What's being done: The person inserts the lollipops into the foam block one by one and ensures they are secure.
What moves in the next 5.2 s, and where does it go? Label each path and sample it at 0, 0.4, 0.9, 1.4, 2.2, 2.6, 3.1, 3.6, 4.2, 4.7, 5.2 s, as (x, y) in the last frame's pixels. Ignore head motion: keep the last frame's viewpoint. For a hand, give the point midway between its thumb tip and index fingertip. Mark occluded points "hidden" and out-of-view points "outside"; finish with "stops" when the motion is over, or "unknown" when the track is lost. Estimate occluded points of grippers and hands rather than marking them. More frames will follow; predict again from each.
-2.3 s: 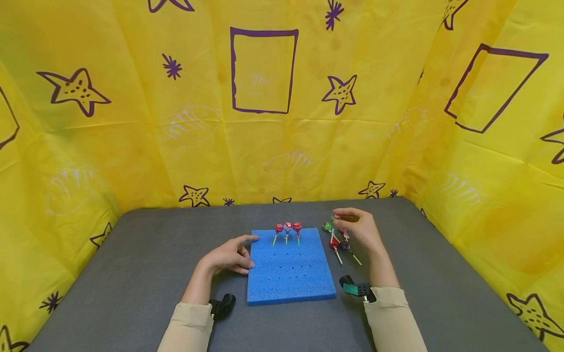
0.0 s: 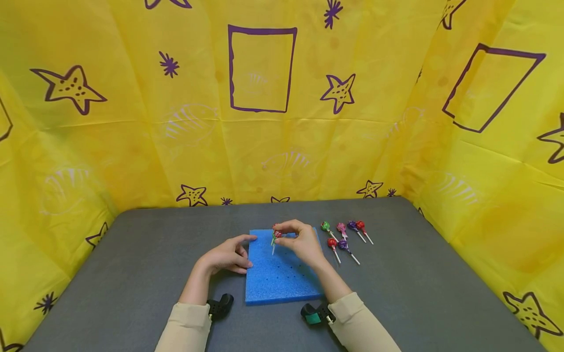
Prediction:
right hand: (271, 235) (271, 237) (270, 239) (275, 234) (308, 218) (327, 220) (337, 228) (339, 238) (337, 244) (338, 245) (339, 241)

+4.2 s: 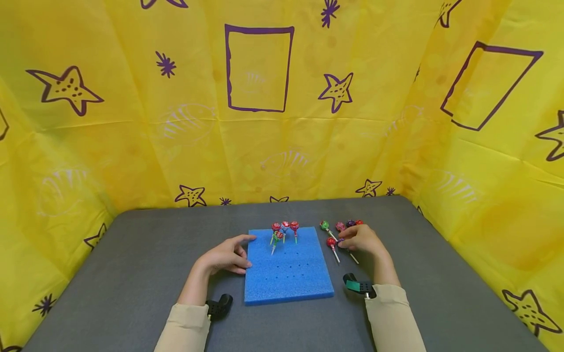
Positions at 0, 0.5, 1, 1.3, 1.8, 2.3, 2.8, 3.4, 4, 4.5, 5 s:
purple-wrapped lollipop: (345, 247) (345, 247) (344, 243) (344, 239) (334, 225) (322, 224) (311, 226) (296, 232) (288, 237) stops
right hand: (336, 244) (337, 245) (338, 240) (337, 234) (329, 224) (317, 220) (307, 222) (291, 229) (284, 234) (283, 237) (282, 240)

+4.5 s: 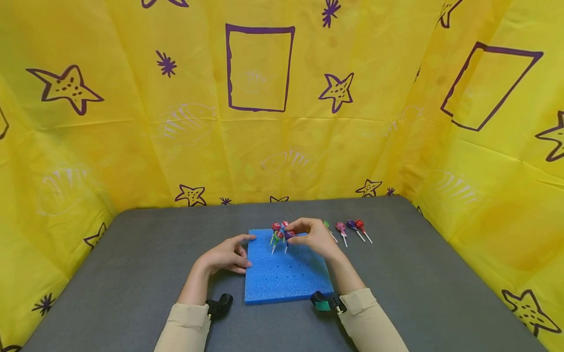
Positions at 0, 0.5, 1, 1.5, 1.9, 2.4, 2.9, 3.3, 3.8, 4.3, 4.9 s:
red-wrapped lollipop: (333, 246) (333, 246) (333, 246) (333, 246) (333, 246) (333, 246) (332, 246) (332, 245) (332, 244) (332, 243) (324, 236)
right hand: (283, 237) (282, 239) (286, 236) (302, 225) (317, 225) (325, 232) (327, 239) (327, 242) (327, 242) (326, 240) (318, 233)

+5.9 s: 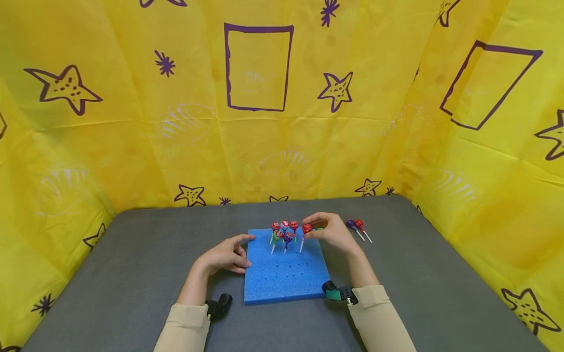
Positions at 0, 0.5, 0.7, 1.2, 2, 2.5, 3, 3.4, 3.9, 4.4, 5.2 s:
right hand: (302, 230) (299, 233) (297, 234) (295, 237) (293, 238) (317, 221) (355, 216) (364, 221) (364, 227) (364, 231) (366, 232)

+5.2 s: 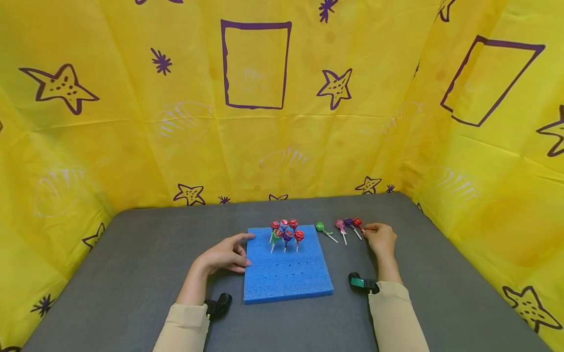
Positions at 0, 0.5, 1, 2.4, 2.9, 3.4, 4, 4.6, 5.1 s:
red-wrapped lollipop: (360, 226) (355, 214) (338, 211) (289, 240) (283, 250) stops
right hand: (366, 230) (356, 219) (336, 219) (284, 250) (279, 260) (278, 261) (276, 264) (278, 254) (294, 238)

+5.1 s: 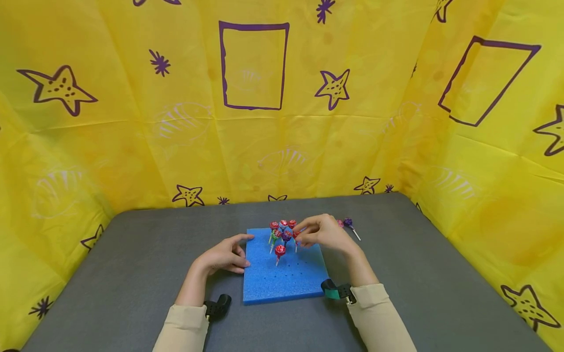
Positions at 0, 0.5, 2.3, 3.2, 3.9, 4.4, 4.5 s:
purple-wrapped lollipop: (350, 226) hidden (349, 226) (344, 216) (329, 215) (316, 222) (313, 225)
right hand: (293, 238) (334, 215) (352, 230) (344, 222) (327, 224) (311, 230) (309, 232)

